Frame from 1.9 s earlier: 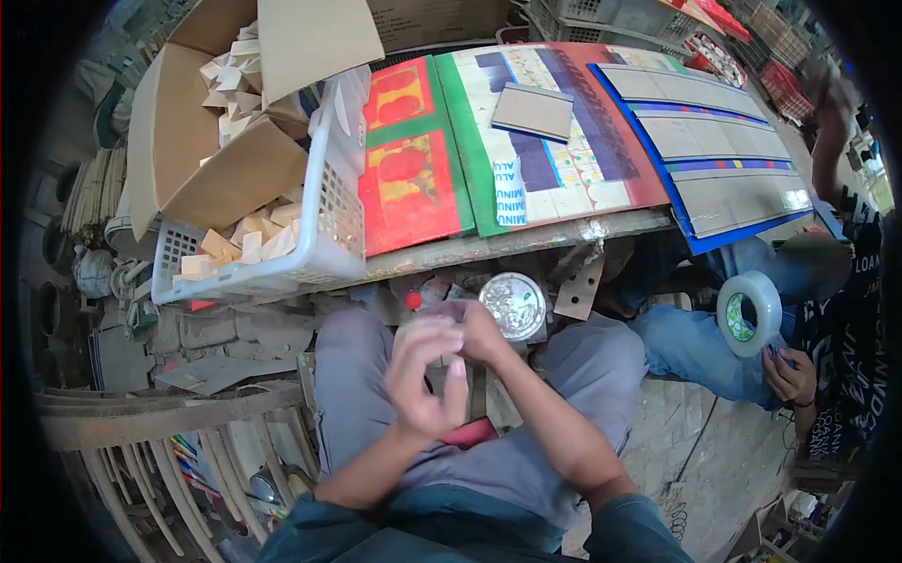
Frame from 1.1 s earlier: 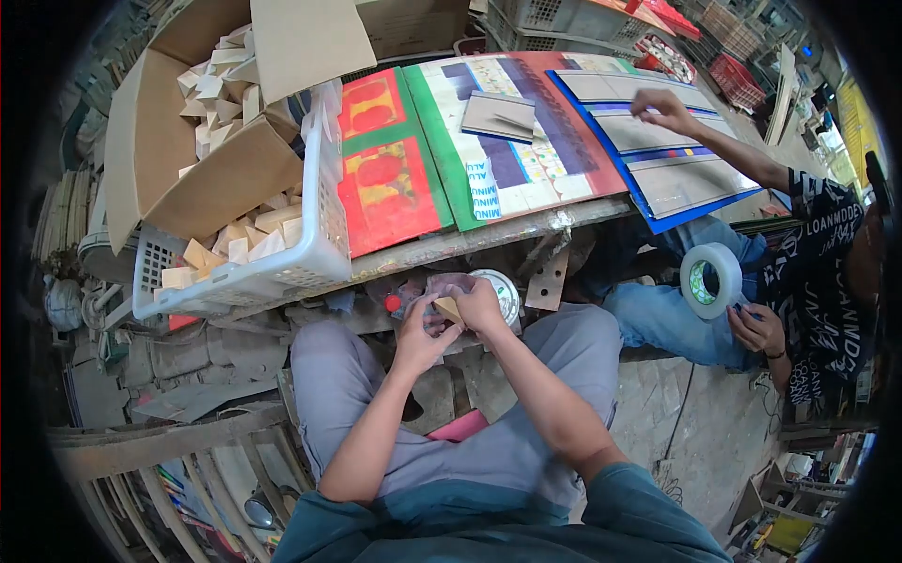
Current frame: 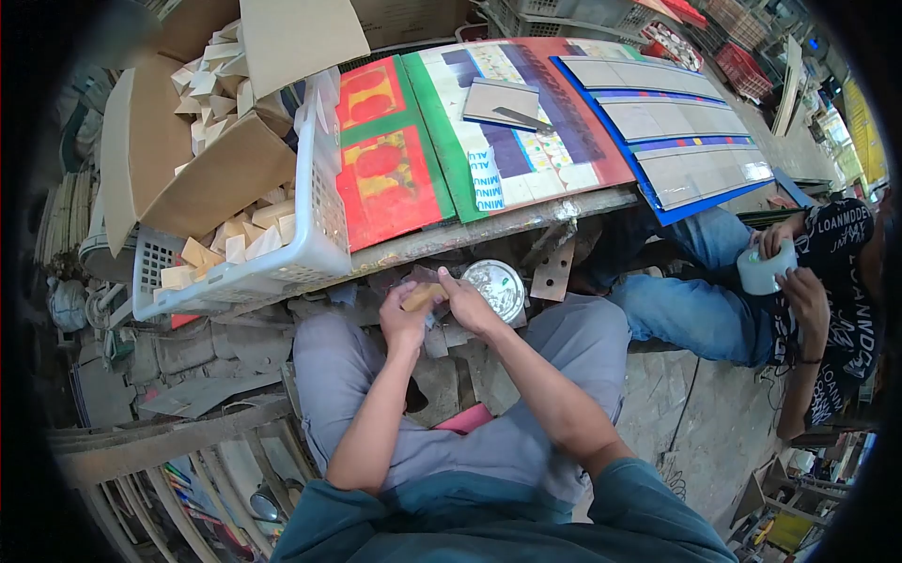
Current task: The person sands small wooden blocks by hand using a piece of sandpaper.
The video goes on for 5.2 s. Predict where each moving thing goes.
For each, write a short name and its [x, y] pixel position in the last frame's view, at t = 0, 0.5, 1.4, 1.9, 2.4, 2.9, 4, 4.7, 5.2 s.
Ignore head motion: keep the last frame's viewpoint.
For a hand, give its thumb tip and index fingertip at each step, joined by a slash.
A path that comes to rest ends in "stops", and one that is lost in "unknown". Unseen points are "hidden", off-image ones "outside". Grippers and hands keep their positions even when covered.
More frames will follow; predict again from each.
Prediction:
triangular wooden block: [419, 297] [410, 292] [411, 293] [417, 298] [398, 285] [403, 288] [428, 292] [405, 276] [408, 292]
piece of sandpaper: [426, 277] [424, 278] [423, 277] [421, 277] [417, 272] [422, 275] [428, 271] [445, 276] [448, 282]
left hand: [429, 297]/[416, 287] [413, 296]/[404, 282] [424, 297]/[408, 284] [426, 305]/[415, 287] [406, 288]/[393, 276] [413, 294]/[400, 279] [439, 295]/[423, 282] [407, 278]/[395, 269] [409, 289]/[411, 280]
right hand: [438, 272]/[429, 295] [436, 270]/[424, 295] [433, 277]/[420, 285] [431, 278]/[418, 284] [425, 280]/[415, 272] [430, 276]/[415, 288] [440, 265]/[425, 270] [459, 253]/[442, 260] [458, 265]/[448, 272]

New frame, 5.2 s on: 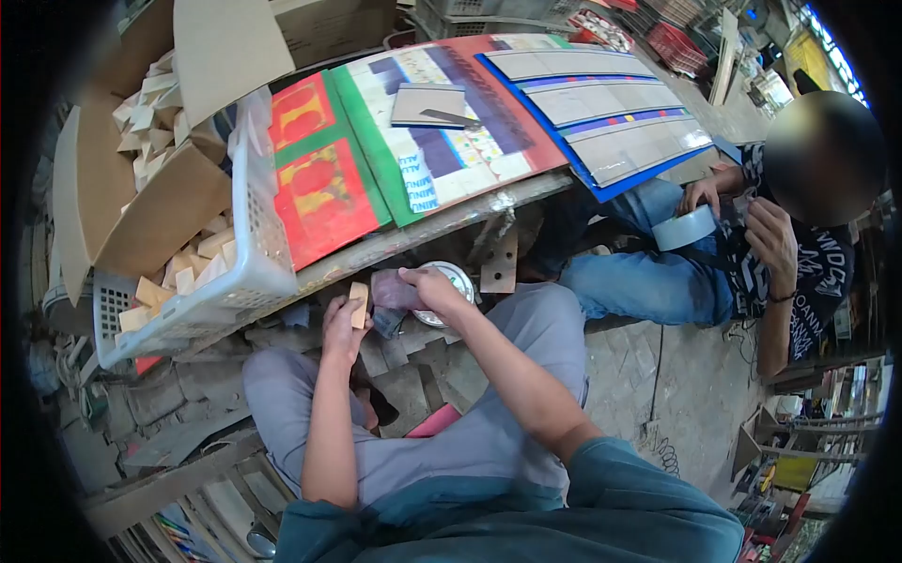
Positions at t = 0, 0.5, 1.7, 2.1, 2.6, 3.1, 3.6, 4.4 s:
triangular wooden block: [358, 304] [380, 292] [380, 297] [377, 300] [353, 291] [376, 303] [374, 299] [383, 300]
piece of sandpaper: [395, 289] [387, 275] [384, 285] [382, 285] [378, 300] [380, 292] [376, 286] [445, 262]
left hand: [358, 301]/[359, 292] [392, 312]/[379, 275] [388, 312]/[379, 291] [387, 312]/[374, 291] [370, 300]/[352, 282] [387, 313]/[366, 292] [388, 312]/[360, 289] [395, 302]/[391, 298]
right hand: [402, 270]/[394, 279] [386, 281]/[387, 266] [389, 278]/[363, 294] [387, 278]/[363, 292] [392, 279]/[362, 282] [389, 280]/[363, 292] [386, 281]/[368, 288] [451, 263]/[437, 253]

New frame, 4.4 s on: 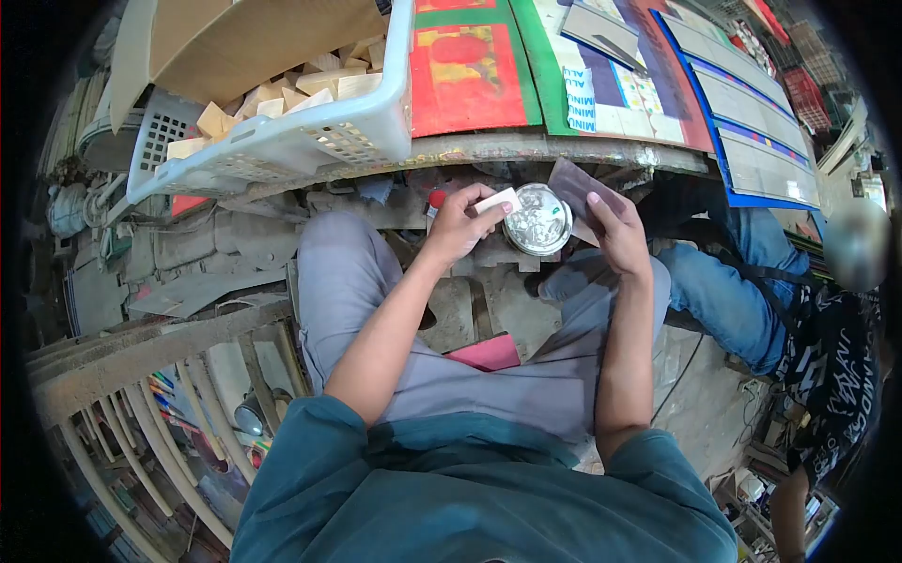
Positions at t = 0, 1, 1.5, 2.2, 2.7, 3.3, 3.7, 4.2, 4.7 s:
triangular wooden block: [496, 204] [516, 232] [522, 249] [528, 254] [527, 258] [518, 250] [518, 252] [521, 254] [522, 245]
piece of sandpaper: [581, 191] [546, 257] [572, 264] [548, 244] [536, 244] [535, 244] [532, 245] [537, 248] [535, 239]
left hand: [510, 210]/[504, 205] [530, 250]/[520, 230] [531, 265]/[516, 229] [539, 260]/[529, 259] [545, 278]/[537, 264] [532, 264]/[523, 252] [532, 266]/[525, 256] [537, 271]/[525, 258] [538, 261]/[529, 245]
right hand: [588, 195]/[573, 179] [563, 249]/[541, 237] [589, 265]/[568, 246] [556, 245]/[541, 235] [549, 244]/[534, 241] [539, 247]/[527, 237] [538, 249]/[528, 242] [541, 248]/[531, 240] [543, 242]/[529, 236]

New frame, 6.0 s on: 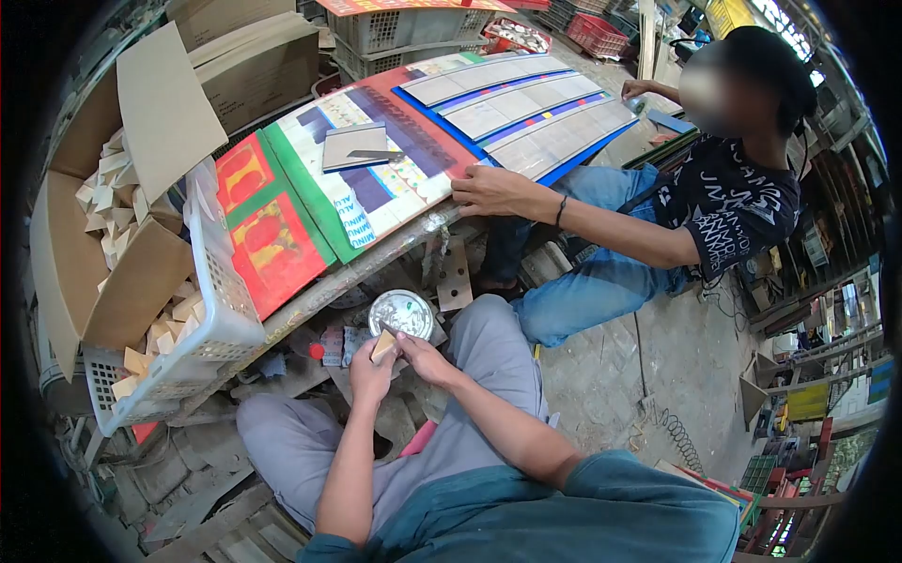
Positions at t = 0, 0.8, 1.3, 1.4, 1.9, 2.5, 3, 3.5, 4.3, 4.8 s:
right hand: [398, 334]/[382, 342] [397, 334]/[382, 340] [395, 334]/[383, 346] [397, 334]/[385, 343] [395, 333]/[383, 333] [396, 330]/[382, 329] [394, 331]/[379, 334] [396, 330]/[382, 342] [396, 330]/[383, 334] [390, 334]/[374, 325]

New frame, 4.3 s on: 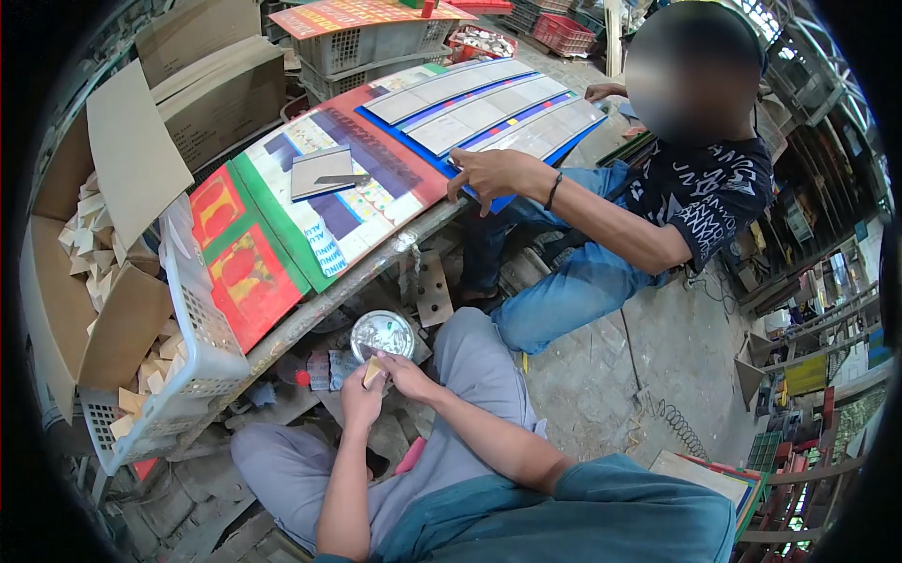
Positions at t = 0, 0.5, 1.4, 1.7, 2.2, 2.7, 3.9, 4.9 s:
triangular wooden block: [372, 372] [362, 371] [358, 364] [370, 372] [358, 360] [345, 362] [361, 375] [359, 371]
left hand: [382, 374]/[378, 363] [372, 374]/[361, 362] [366, 368]/[354, 352] [379, 377]/[368, 361] [367, 368]/[354, 355] [353, 363]/[339, 355] [372, 382]/[355, 356] [371, 381]/[357, 360]

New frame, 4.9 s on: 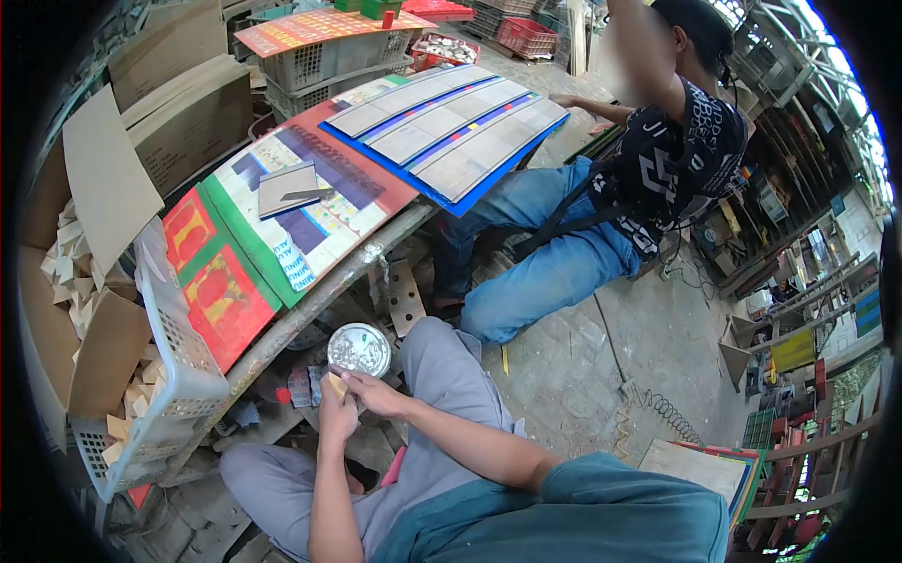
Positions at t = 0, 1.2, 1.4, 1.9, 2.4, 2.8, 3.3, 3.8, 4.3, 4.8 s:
triangular wooden block: [337, 384] [338, 385] [325, 385] [334, 384] [344, 380] [345, 372] [331, 378] [318, 383] hidden hidden
piece of sandpaper: [342, 373] [345, 370] [333, 374] [338, 371] [350, 357] [360, 354] [322, 386] [310, 377] [303, 403] [297, 389]
left hand: [349, 394]/[334, 374] [350, 395]/[334, 375] [344, 389]/[316, 376] [346, 387]/[337, 371] [352, 382]/[332, 362] [352, 374]/[330, 365] [307, 375]/[314, 381] [295, 377]/[313, 376] [288, 378]/[304, 377] [277, 383]/[289, 380]
right hand: [343, 375]/[331, 369] [346, 371]/[338, 357] [339, 384]/[335, 366] [346, 370]/[330, 370] [361, 345]/[346, 355] [348, 361]/[348, 357] [334, 403]/[323, 379] [335, 398]/[310, 370] [325, 411]/[298, 380] [315, 398]/[290, 370]

